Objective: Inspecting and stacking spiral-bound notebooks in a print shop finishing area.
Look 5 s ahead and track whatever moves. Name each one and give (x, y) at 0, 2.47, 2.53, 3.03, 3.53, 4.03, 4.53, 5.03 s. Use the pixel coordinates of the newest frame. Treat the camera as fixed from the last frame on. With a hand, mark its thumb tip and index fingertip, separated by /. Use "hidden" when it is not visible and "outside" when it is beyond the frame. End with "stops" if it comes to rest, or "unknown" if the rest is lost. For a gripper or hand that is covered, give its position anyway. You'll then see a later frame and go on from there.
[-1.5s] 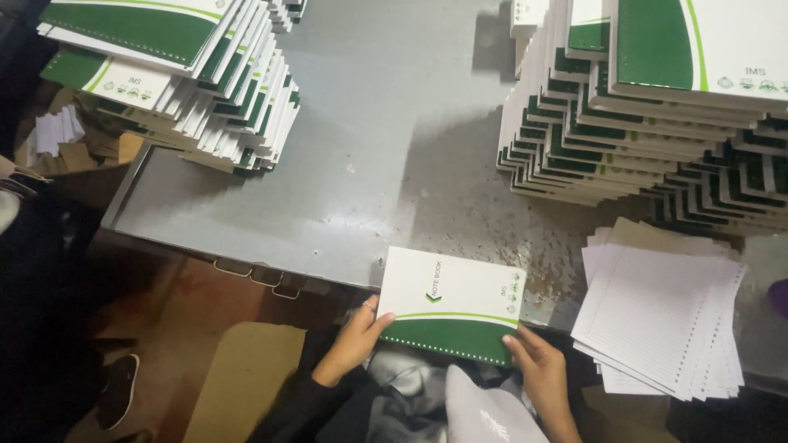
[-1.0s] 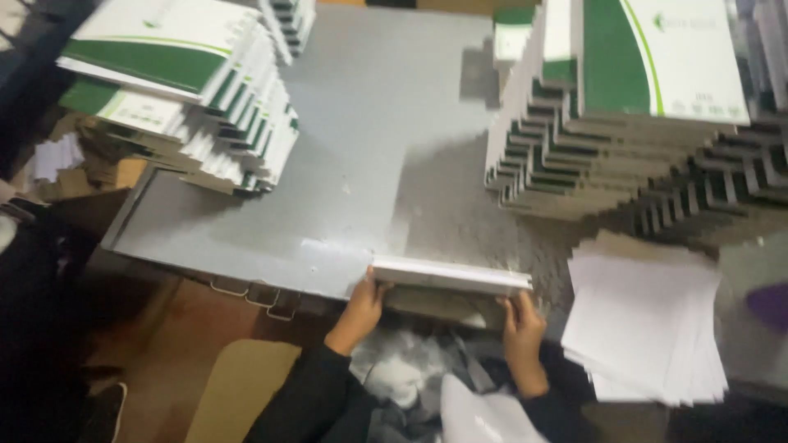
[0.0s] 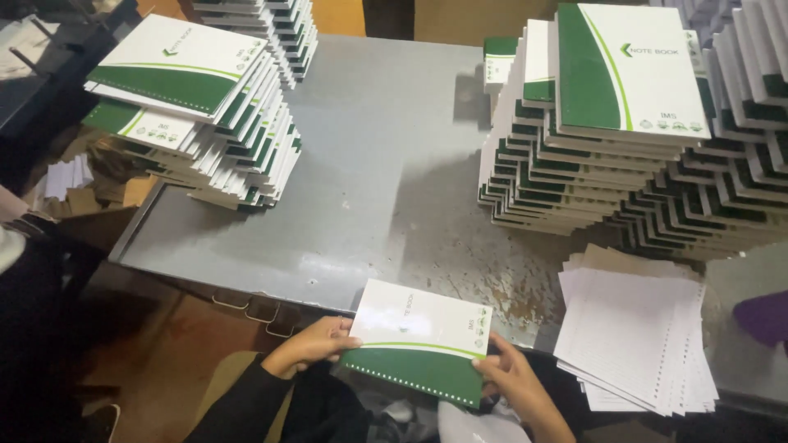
green and white notebook: (419, 341) (616, 43) stops
green and white notebook front cover: (179, 62) (179, 62) (179, 62) (158, 72) (182, 91) (441, 267) (444, 273) (440, 275)
block of punched notebook pages: (179, 69) (179, 69) (179, 69) (162, 80) (187, 98) (440, 271) stops
left hand: (362, 342)/(370, 333) (446, 65)/(444, 72) (391, 97)/(400, 102) (191, 108)/(230, 120) (239, 154)/(254, 151) (407, 306)/(407, 314) (436, 335)/(430, 281) (446, 337)/(434, 286)

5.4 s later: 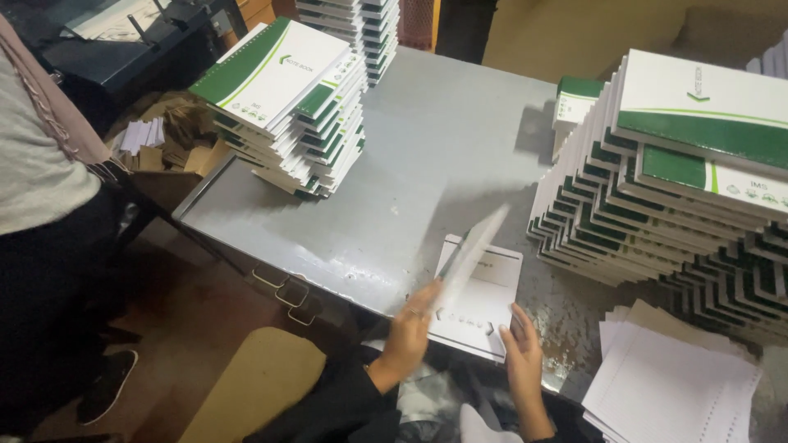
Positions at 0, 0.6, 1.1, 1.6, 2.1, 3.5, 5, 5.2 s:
green and white notebook front cover: (470, 261) (368, 244) (380, 248) stops
block of punched notebook pages: (478, 299) (472, 296) (471, 296) (474, 318) (466, 319) (423, 281) (483, 331) (473, 326)
white punched notebook back cover: hidden hidden hidden hidden hidden (529, 330) (488, 338) (488, 338)
left hand: (430, 313)/(432, 297) (349, 279)/(344, 271) (390, 310)/(395, 334) (447, 348)/(424, 364) (433, 339)/(417, 354) (389, 299)/(395, 282) (467, 335)/(483, 325) (440, 321)/(455, 319)
right hand: (504, 329)/(513, 307) (497, 332)/(503, 312) (495, 337)/(516, 311) (499, 349)/(520, 331) (508, 350)/(509, 333) (589, 353)/(600, 343) (467, 373)/(465, 336) (451, 376)/(455, 345)

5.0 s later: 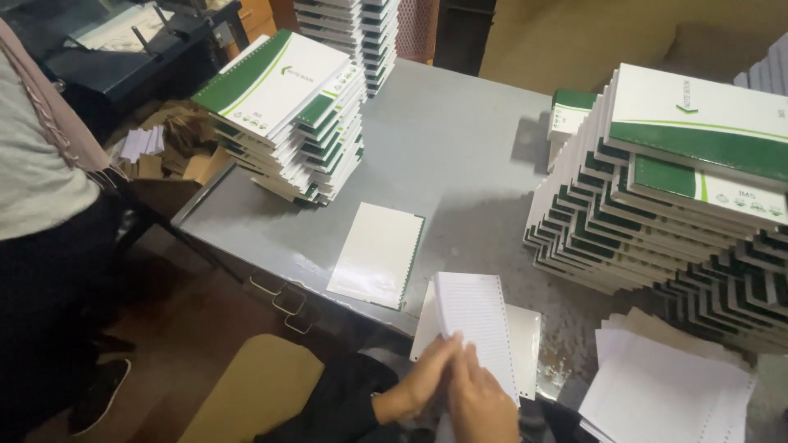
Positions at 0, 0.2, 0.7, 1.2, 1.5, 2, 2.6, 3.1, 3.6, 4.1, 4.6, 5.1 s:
block of punched notebook pages: (475, 335) (466, 330) (466, 342) (509, 327) (494, 331) (496, 327) (497, 328) (498, 328) (495, 326) (474, 310) (493, 334) (483, 334)
left hand: (460, 339)/(476, 330) (433, 326)/(449, 324) (443, 328)/(451, 328) (469, 319)/(475, 317) (473, 327)/(468, 298) (473, 335)/(466, 297) (473, 330)/(467, 313) (471, 326)/(467, 310) (471, 327)/(467, 311) (461, 312)/(451, 299) (457, 330)/(457, 313) (453, 317)/(445, 288)
right hand: (460, 377)/(458, 340) (444, 380)/(448, 350) (497, 359)/(502, 334) (524, 356)/(536, 348) (513, 349)/(519, 333) (501, 353)/(525, 328) (504, 363)/(547, 339) (529, 354)/(579, 332) (507, 353)/(533, 335) (490, 359)/(506, 355) (521, 356)/(523, 340) (508, 351)/(511, 344)

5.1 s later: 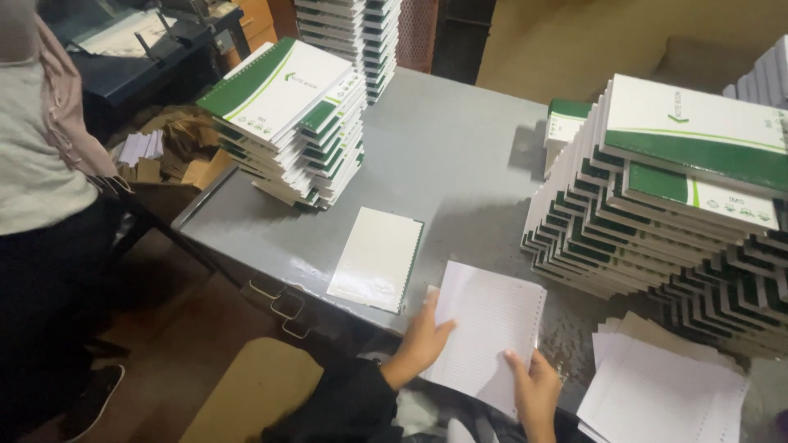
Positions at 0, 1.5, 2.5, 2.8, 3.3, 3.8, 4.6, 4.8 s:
block of punched notebook pages: (484, 336) (496, 324) (495, 328) (495, 325) (493, 323) (479, 322) stops
left hand: (454, 319)/(445, 291) (439, 372)/(437, 309) (477, 322)/(487, 319) (478, 328)/(488, 326) (483, 330)/(491, 327) (478, 322)/(485, 318) stops

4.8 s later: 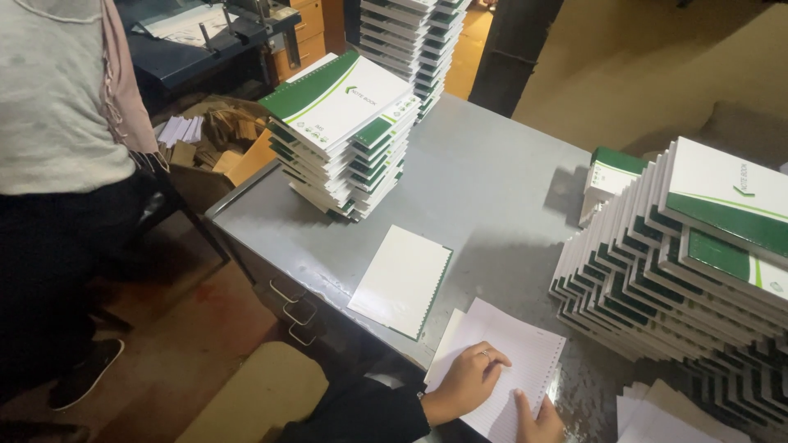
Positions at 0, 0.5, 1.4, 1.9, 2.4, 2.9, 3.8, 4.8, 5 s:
left hand: (499, 364)/(508, 366) (502, 363)/(508, 365) (522, 376)/(518, 372) (527, 372)/(524, 368) (524, 366)/(524, 359) (526, 369)/(526, 369) stops
right hand: (518, 392)/(523, 389) (555, 391)/(522, 374) (518, 385)/(539, 366) (520, 379)/(540, 360) (521, 382)/(538, 362) (520, 377)/(543, 358) stops

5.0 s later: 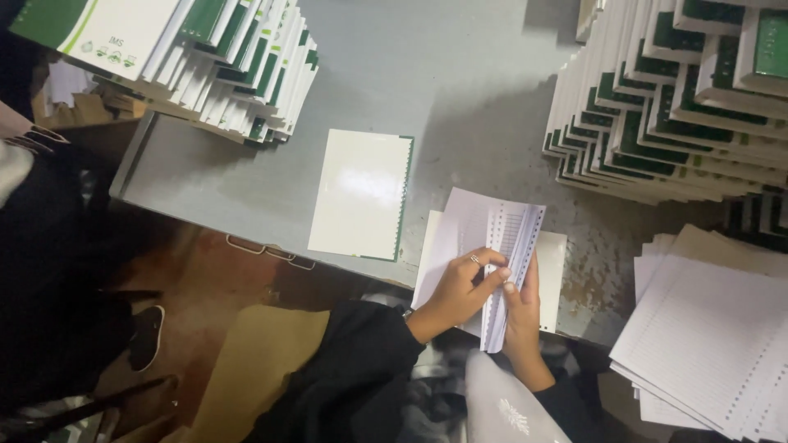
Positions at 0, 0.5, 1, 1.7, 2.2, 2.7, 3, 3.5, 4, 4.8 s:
block of punched notebook pages: (480, 263) (480, 264) (480, 264) (481, 265) (480, 264) (481, 265) (483, 265) (494, 267) (490, 281) (486, 273)
lined punched paper sheet: hidden hidden hidden hidden hidden hidden hidden (489, 260) (645, 289) (683, 353)
left hand: (509, 269)/(508, 266) (508, 269)/(510, 265) (507, 271)/(510, 266) (509, 268)/(511, 266) (501, 268)/(510, 263) (507, 268)/(509, 264) (505, 267)/(508, 264) (483, 262)/(490, 266) (428, 263)/(435, 289) (434, 309)/(429, 330)
right hand: (506, 275)/(533, 239) (504, 276)/(531, 239) (505, 277)/(533, 240) (504, 277)/(532, 242) (504, 277)/(533, 241) (503, 277)/(533, 241) (502, 276)/(531, 239) (483, 319)/(507, 279) (668, 365)/(675, 367) (464, 337)/(464, 304)

